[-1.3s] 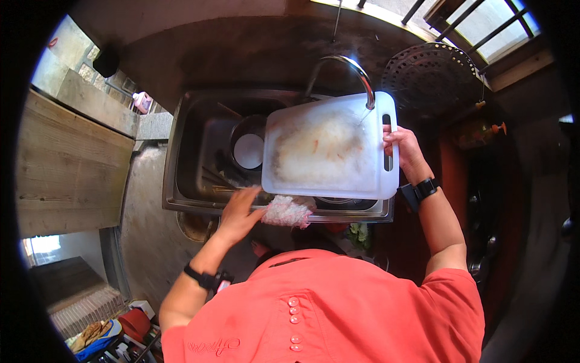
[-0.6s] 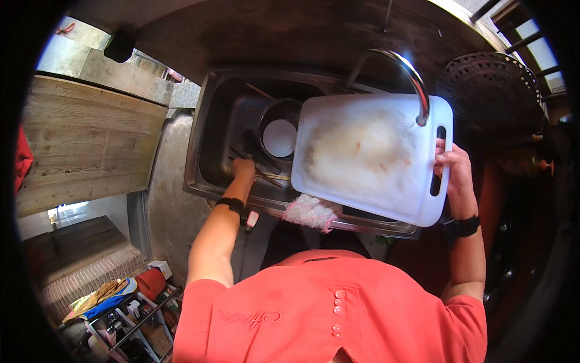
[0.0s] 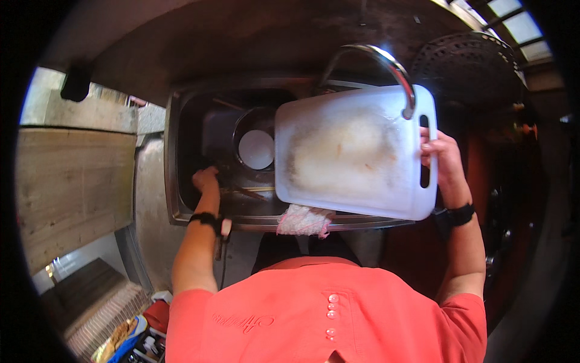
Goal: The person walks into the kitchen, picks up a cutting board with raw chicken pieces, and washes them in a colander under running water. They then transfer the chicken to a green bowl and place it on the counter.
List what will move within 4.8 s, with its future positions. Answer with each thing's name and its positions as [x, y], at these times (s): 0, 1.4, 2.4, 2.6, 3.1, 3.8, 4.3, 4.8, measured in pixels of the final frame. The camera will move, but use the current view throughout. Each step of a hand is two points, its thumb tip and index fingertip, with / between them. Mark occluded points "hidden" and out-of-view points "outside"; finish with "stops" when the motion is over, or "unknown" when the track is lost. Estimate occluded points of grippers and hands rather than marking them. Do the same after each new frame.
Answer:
white plastic cutting board: [352, 152] [354, 155] [353, 155] [349, 157] [352, 152] [357, 145] [340, 142] [317, 183]
steel wool scrubber: [203, 172] [342, 127] [293, 150] [360, 124] hidden hidden hidden hidden
left hand: [213, 169]/[210, 173] [345, 149]/[339, 130] [291, 164]/[294, 153] [358, 150]/[366, 133] [241, 185]/[240, 176] [278, 177]/[274, 161] [254, 169]/[248, 157] [206, 180]/[212, 171]
right hand: [425, 147]/[419, 132] [414, 145]/[409, 130] [416, 148]/[412, 130] [416, 144]/[410, 125] [421, 143]/[415, 125] [442, 155]/[435, 131] [422, 149]/[417, 129] [407, 193]/[402, 179]

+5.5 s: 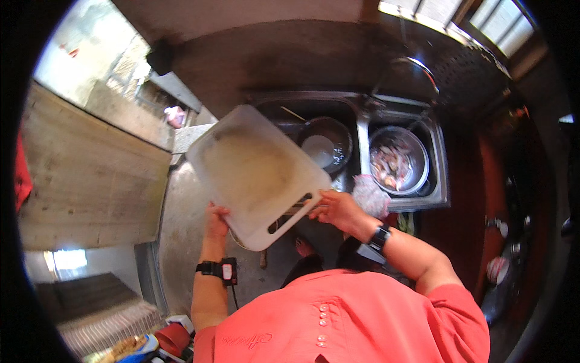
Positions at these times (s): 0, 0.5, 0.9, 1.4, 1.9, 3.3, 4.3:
white plastic cutting board: [254, 174] [249, 177] [256, 175] [262, 165] stops
steel pot with black handles: [397, 161] [397, 161] [397, 161] [394, 162] [390, 165] [392, 165] [415, 154]
raw chicken pieces: [391, 164] [391, 164] [391, 164] [393, 165] [396, 174] [393, 166] [417, 156]
left hand: [223, 211]/[221, 195] [226, 199]/[226, 198] [242, 176]/[231, 164] [384, 184]/[372, 155] [393, 183]/[387, 165] [394, 182]/[388, 159] [398, 165]/[403, 133]
right hand: [323, 191]/[311, 198] [324, 221]/[322, 223] [426, 181]/[433, 179] [413, 183]/[425, 171] [411, 183]/[418, 173] [411, 181]/[410, 178] [437, 182]/[433, 173]

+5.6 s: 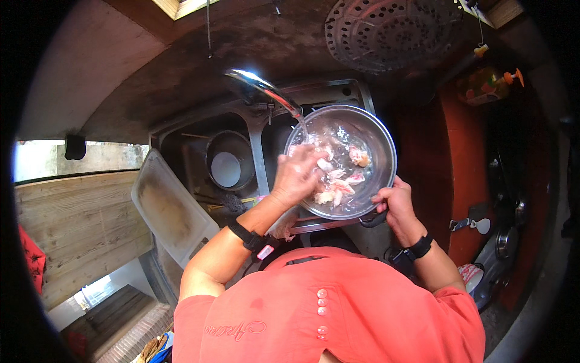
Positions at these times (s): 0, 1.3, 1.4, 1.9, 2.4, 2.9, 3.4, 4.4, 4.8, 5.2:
steel pot with black handles: [340, 162] [387, 187] [386, 188] [384, 193] [374, 185] [369, 187] [377, 176] [376, 160] [373, 156] [391, 163]
raw chicken pieces: [333, 172] [369, 186] [369, 186] [368, 190] [359, 183] [363, 189] [361, 175] [354, 168] [351, 164] [361, 167]
bunch of green onions: hidden [326, 186] [327, 192] [308, 164] [326, 142] [463, 148] [465, 165] stops
left hand: [315, 169]/[315, 152] [312, 194]/[310, 185] [313, 197]/[311, 193] [301, 177]/[298, 178] [327, 176]/[334, 171] [478, 156]/[471, 132] [333, 181]/[331, 164] [341, 186]/[341, 152] [344, 182]/[339, 149] [307, 176]/[305, 163]
right hand: [377, 194]/[376, 177] [409, 237]/[414, 219] [408, 238]/[414, 220] [404, 241]/[410, 224] [401, 229]/[404, 216] [399, 220]/[399, 209] [413, 213]/[413, 196] [408, 198]/[415, 162] [405, 190]/[413, 154] [425, 200]/[426, 181]

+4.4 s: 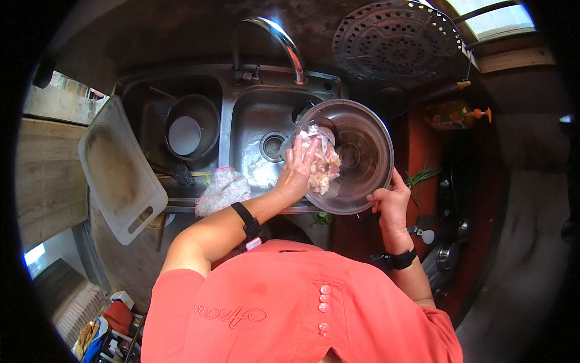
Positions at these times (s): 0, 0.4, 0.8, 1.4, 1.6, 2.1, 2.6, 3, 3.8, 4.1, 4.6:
steel pot with black handles: [343, 156] [342, 152] [356, 163] [357, 163] [357, 162] [349, 162] [224, 167] [132, 174] [110, 179] stops
raw chicken pieces: [320, 160] [318, 155] [325, 161] [327, 158] [326, 158] [322, 158] [215, 162] [128, 180] [115, 192] stops
single raw chicken piece: hidden hidden hidden hidden [280, 184] [337, 173] hidden hidden hidden hidden hidden
left hand: [305, 175]/[315, 140] [308, 171]/[313, 137] [270, 159]/[270, 146] [273, 185]/[271, 183] [287, 175]/[286, 178] [317, 169]/[314, 138] [183, 213]/[180, 187] [125, 230]/[117, 214] [149, 143]/[148, 124] [357, 174]/[362, 167] [393, 185]/[395, 174]
right hand: [375, 193]/[385, 163] [374, 186]/[384, 156] [387, 200]/[390, 183] [389, 203]/[393, 185] [388, 201]/[392, 184] [382, 200]/[383, 186] [280, 187]/[273, 165] [234, 207]/[229, 190] [265, 291]/[260, 277] [310, 304]/[299, 292] [323, 282]/[322, 264]

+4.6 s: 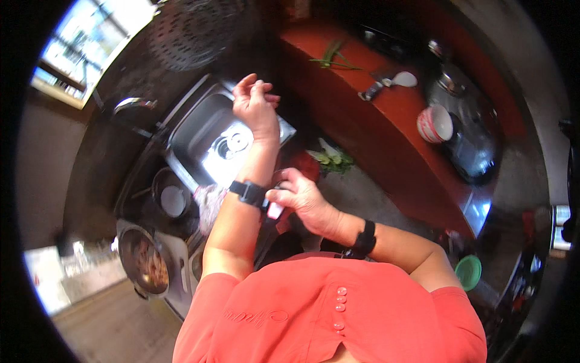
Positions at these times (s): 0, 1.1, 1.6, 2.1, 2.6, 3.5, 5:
green plastic colander: [468, 272] [468, 272] [468, 272] [468, 272] [468, 272] [488, 251] [264, 145]
left hand: [258, 81]/[254, 75] [473, 301]/[473, 306] [429, 234]/[425, 242] [459, 230]/[463, 222] [451, 234]/[461, 217] [460, 243]/[462, 224] [204, 300]/[214, 291]
right hand: [271, 193]/[273, 183] [381, 338]/[396, 324] outside/[386, 362] [418, 325]/[418, 321] [445, 305]/[446, 302] [481, 271]/[480, 270] [310, 171]/[308, 156]

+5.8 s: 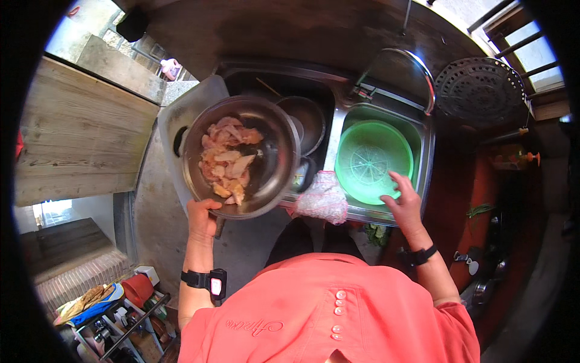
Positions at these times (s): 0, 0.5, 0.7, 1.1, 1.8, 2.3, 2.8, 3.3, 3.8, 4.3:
steel pot with black handles: [240, 157] [404, 182] [408, 184] [410, 181] [417, 176] [436, 158] [423, 166] [412, 154] [422, 154] [448, 150]
raw chicken pieces: [227, 160] [380, 176] [386, 178] [389, 172] [366, 153] stops
left hand: [217, 203]/[215, 194] [339, 201]/[348, 192] [356, 200]/[364, 199] [368, 185]/[374, 199] [361, 126]/[357, 108] [365, 104]/[363, 109] [366, 131]/[369, 138] [357, 121]/[358, 123] [361, 132]/[364, 131] [370, 177]/[361, 175]
right hand: [383, 200]/[392, 175] [428, 223]/[438, 195] [441, 220]/[450, 197] [429, 185]/[439, 174] [427, 175]/[431, 163] [442, 202]/[448, 190] [454, 200]/[462, 181] [438, 190]/[433, 182] [460, 166]/[461, 173] [456, 197]/[464, 202]

